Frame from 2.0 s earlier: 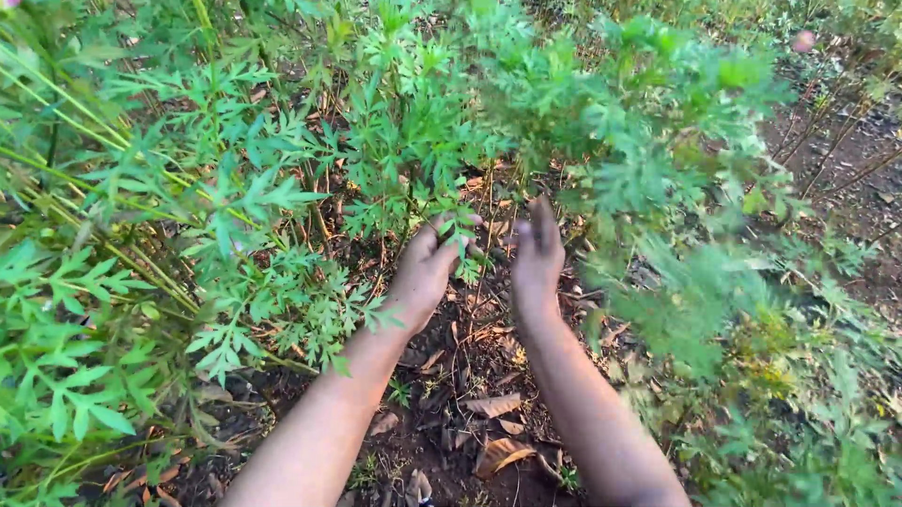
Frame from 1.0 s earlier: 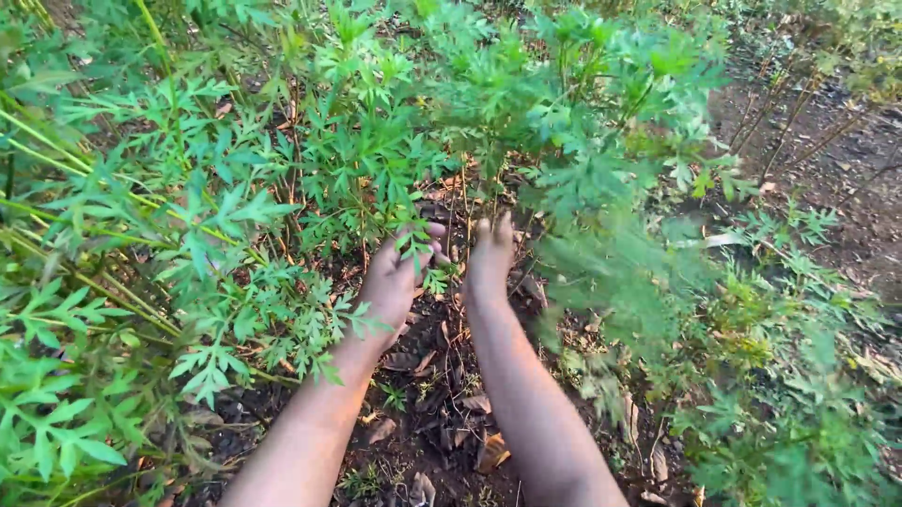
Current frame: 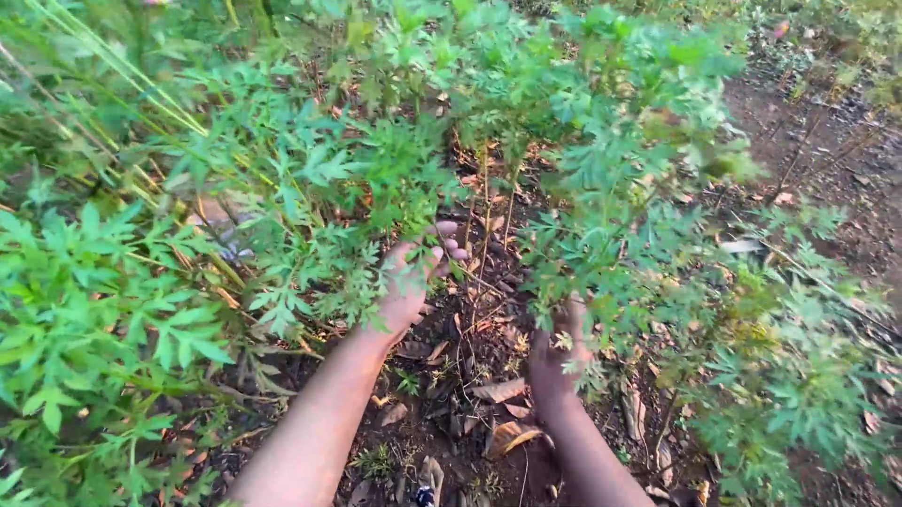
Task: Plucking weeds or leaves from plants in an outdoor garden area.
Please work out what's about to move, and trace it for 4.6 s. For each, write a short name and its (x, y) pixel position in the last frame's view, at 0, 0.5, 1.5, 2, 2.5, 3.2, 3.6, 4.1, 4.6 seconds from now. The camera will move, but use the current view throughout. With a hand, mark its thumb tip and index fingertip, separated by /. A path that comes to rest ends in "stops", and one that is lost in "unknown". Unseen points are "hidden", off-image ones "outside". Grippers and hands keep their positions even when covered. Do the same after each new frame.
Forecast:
left hand: (440, 247)/(450, 221) (441, 252)/(448, 226) (298, 420)/(316, 397) (126, 403)/(95, 380) (25, 437)/outside (90, 369)/(71, 351) (71, 388)/(110, 377) (54, 412)/(17, 403) (54, 410)/(91, 393)
right hand: (545, 320)/(575, 294) (520, 338)/(514, 325) (351, 398)/(338, 394) (167, 392)/(129, 363) (68, 256)/(81, 208) (168, 375)/(161, 377) (166, 362)/(155, 365) (232, 330)/(223, 321) (205, 365)/(181, 356)

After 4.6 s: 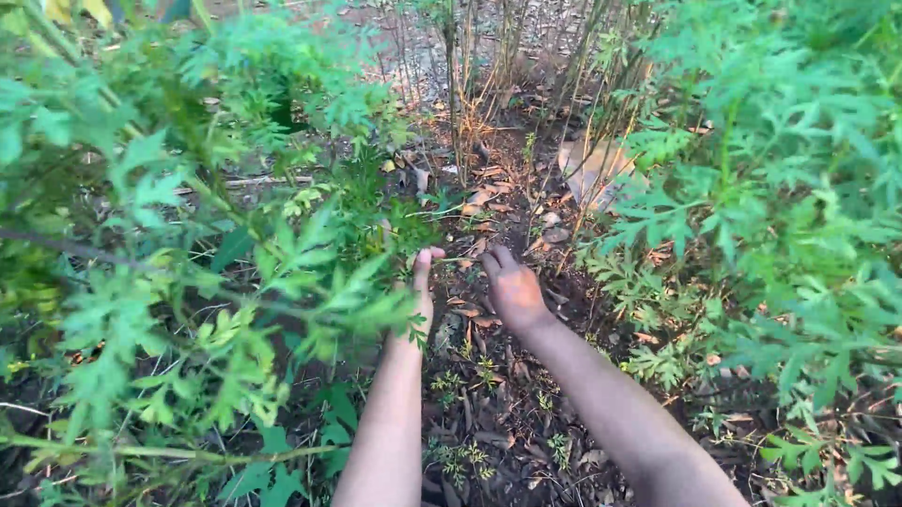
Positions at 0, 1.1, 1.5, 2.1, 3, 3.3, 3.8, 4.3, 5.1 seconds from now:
left hand: (424, 254)/(443, 256) (454, 250)/(434, 220) (455, 254)/(441, 232) (429, 272)/(390, 241) (396, 254)/(332, 227) (403, 248)/(336, 233) (407, 225)/(375, 223) (314, 210)/(305, 212) (359, 199)/(342, 192)
right hand: (495, 278)/(483, 261) (521, 270)/(520, 263) (514, 275)/(519, 268) (513, 273)/(519, 268) (496, 248)/(495, 248) (478, 257)/(472, 227) (385, 279)/(369, 267) (378, 272)/(364, 270) (443, 194)/(439, 179)

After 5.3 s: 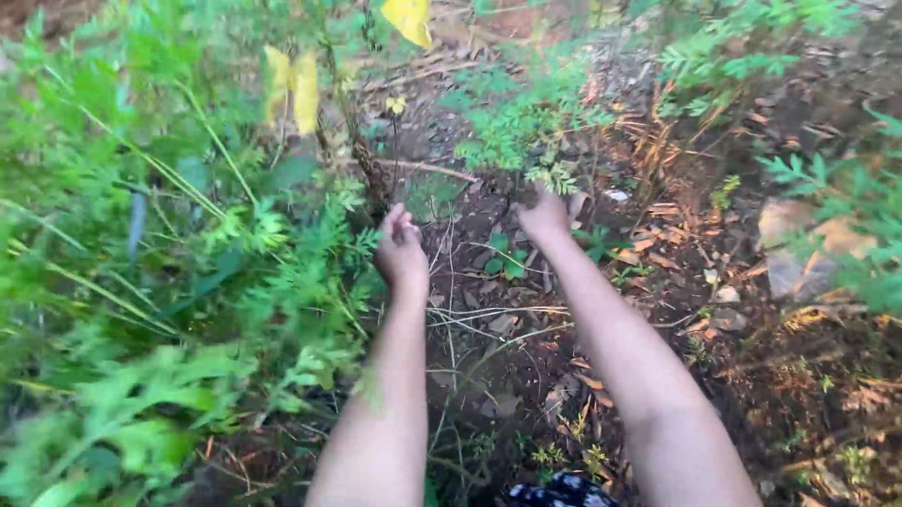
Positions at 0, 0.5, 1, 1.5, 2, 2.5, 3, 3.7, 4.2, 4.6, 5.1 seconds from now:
small feathery green plant: (524, 120) (436, 138) (438, 149) (437, 138) (388, 165) (378, 171) (376, 170) (381, 174) (426, 141) stops
tall thick-stemmed plant: hidden (257, 142) (257, 142) (257, 142) (257, 142) (257, 142) (257, 142) (257, 142) (257, 142) (257, 142) (146, 94)
left hand: (408, 229)/(401, 207) (421, 211)/(393, 189) (405, 231)/(416, 238) (407, 243)/(385, 201) (380, 237)/(380, 232) (402, 259)/(405, 266) (401, 280)/(404, 279) (399, 268)/(399, 265) (298, 233)/(306, 247) (233, 203)/(201, 185) (250, 214)/(245, 190)
right hand: (514, 209)/(527, 189) (435, 225)/(430, 211) (456, 216)/(451, 214) (447, 221)/(440, 211) (457, 240)/(445, 233) (437, 272)/(433, 269) (421, 259)/(418, 262) (421, 257)/(412, 251) (448, 245)/(449, 252) (340, 226)/(332, 212) (244, 141)/(242, 137)

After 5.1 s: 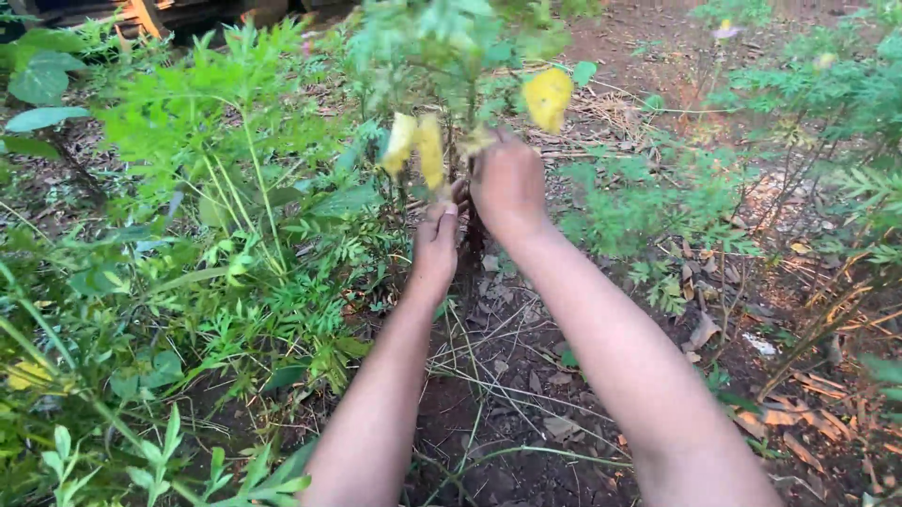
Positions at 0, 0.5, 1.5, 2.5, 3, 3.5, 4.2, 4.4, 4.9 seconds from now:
broad yellow leaf: (547, 97) (547, 97) (567, 180) (574, 367) (575, 416) hidden hidden hidden hidden
wilted yellow leaf cluster: (416, 146) (416, 146) (416, 146) (448, 212) (499, 278) (465, 377) (507, 373) stops
tall thick-stemmed plant: (469, 113) (473, 129) (494, 118) (491, 147) (497, 151) (469, 159) (467, 156) (470, 154) (510, 159)
left hand: (449, 210)/(455, 191) (468, 212)/(461, 202) (446, 193)/(436, 163) (458, 267)/(462, 285) (465, 273)/(461, 264) (473, 232)/(465, 233) (461, 242)/(466, 244) (458, 270)/(462, 276) (465, 258)/(458, 213)
right hand: (479, 156)/(479, 153) (499, 184)/(495, 184) (486, 213)/(477, 214) (475, 252)/(477, 244) (499, 316)/(503, 319) (496, 389)/(498, 388) (458, 230)/(490, 155) (464, 203)/(473, 206) (518, 222)/(510, 228)

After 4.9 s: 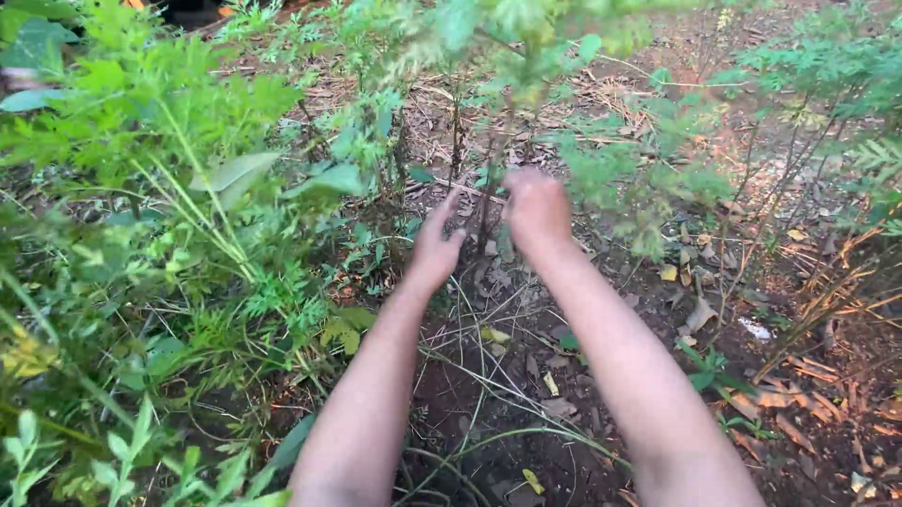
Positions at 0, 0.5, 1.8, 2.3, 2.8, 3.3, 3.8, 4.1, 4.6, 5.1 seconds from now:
tall thick-stemmed plant: (505, 134) (459, 132) (463, 129) (465, 111) stops
thin leafy green sprig: hidden hidden (336, 137) (336, 137) (379, 147) (415, 150) (427, 141) (458, 139) (422, 140) (365, 155)
left hand: (461, 234)/(453, 190) (456, 235)/(458, 206) (412, 279)/(412, 287) (377, 212)/(354, 214) (394, 213)/(388, 206) (417, 217)/(380, 175) (409, 208)/(415, 203) (368, 215)/(368, 202) (394, 202)/(400, 196) (404, 214)/(395, 202)
right hand: (513, 197)/(505, 203) (475, 243)/(473, 217) (459, 258)/(466, 258) (483, 219)/(483, 221) (449, 214)/(443, 185) (413, 182)/(422, 182) (418, 194)/(422, 196) (429, 183)/(430, 178) (404, 180)/(412, 192) (405, 189)/(407, 168)

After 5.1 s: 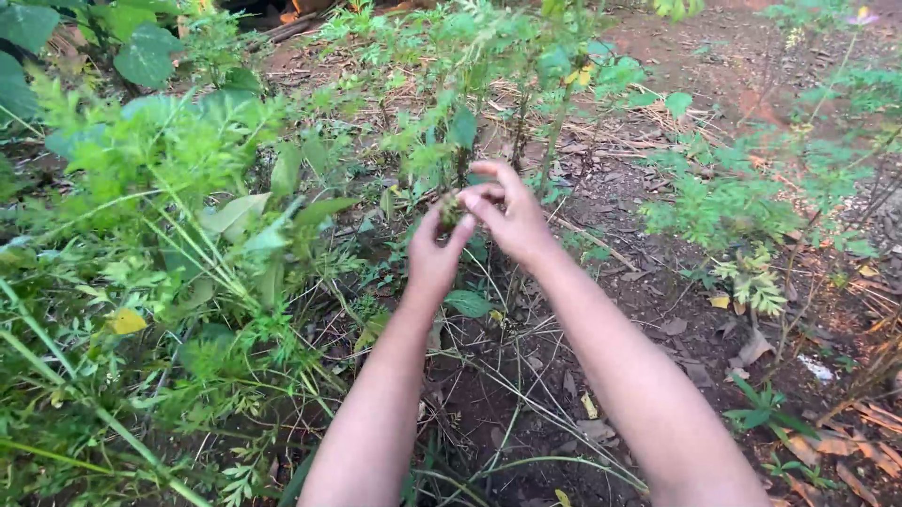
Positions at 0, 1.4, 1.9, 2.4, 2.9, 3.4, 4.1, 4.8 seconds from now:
tall thick-stemmed plant: (560, 117) (560, 117) (560, 117) (560, 117) (560, 117) (560, 117) (560, 117) (579, 75)
thin leafy green sprig: (434, 155) (465, 155) (514, 160) (521, 142) (525, 153) (482, 149) (448, 123) hidden
left hand: (466, 218)/(457, 204) (445, 215)/(456, 215) (447, 224)/(451, 191) (458, 218)/(463, 216) (477, 242)/(488, 219) (473, 238)/(474, 232) (476, 215)/(435, 177) (572, 105)/(561, 70)
right hand: (471, 193)/(475, 171) (469, 248)/(469, 239) (478, 248)/(473, 229) (487, 239)/(488, 228) (495, 220)/(493, 223) (486, 237)/(480, 224) (553, 131)/(593, 83) (595, 146)/(585, 151)

